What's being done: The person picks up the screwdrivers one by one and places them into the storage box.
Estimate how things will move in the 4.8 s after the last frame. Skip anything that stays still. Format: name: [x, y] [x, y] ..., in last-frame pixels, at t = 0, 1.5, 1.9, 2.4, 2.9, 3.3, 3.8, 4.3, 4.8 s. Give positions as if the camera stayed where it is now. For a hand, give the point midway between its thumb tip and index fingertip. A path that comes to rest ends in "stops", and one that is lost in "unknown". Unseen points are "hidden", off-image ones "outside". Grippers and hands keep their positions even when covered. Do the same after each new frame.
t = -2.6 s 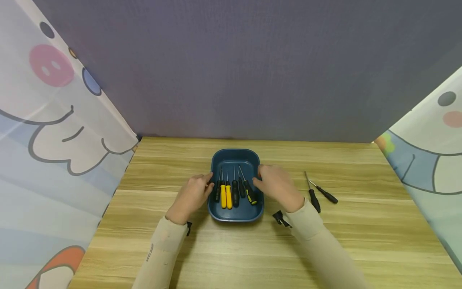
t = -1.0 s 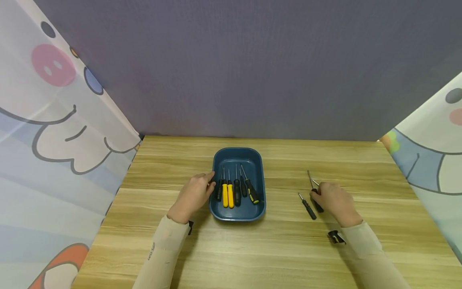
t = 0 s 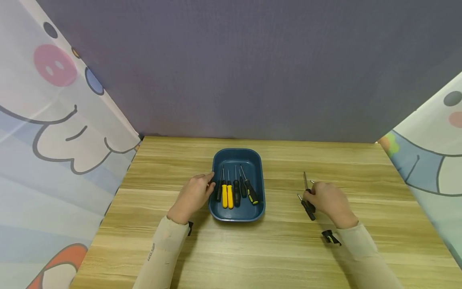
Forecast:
long black screwdriver with thick handle: [309, 196] [256, 178] [242, 174] [235, 186] [231, 188] stops
right hand: [315, 202] [259, 182] [245, 181] [237, 185] [235, 185] [242, 186] [262, 187] [292, 194] [324, 197]

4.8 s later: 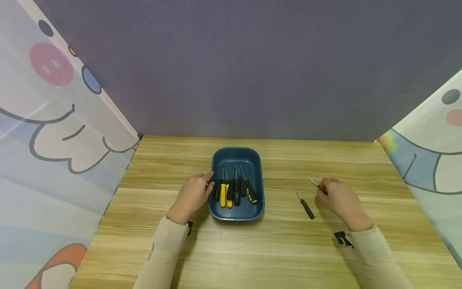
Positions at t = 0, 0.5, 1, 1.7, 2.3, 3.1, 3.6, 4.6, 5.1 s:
slim black screwdriver: [320, 188] [324, 190] [324, 190] [309, 185] [273, 176] [232, 175] [228, 177] stops
right hand: [323, 196] [329, 197] [330, 198] [312, 192] [274, 178] [233, 185] [228, 188] [250, 181] [279, 184]

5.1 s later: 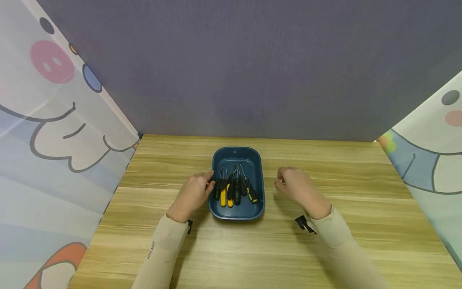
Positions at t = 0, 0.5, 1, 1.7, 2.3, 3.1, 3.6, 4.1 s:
small black screwdriver: [307, 207] [307, 207] [304, 202] [305, 203] [293, 192] [253, 167] [238, 169] [237, 173]
right hand: [280, 183] [304, 197] [309, 213] [309, 215] [297, 202] [254, 175] [240, 175] [239, 178]

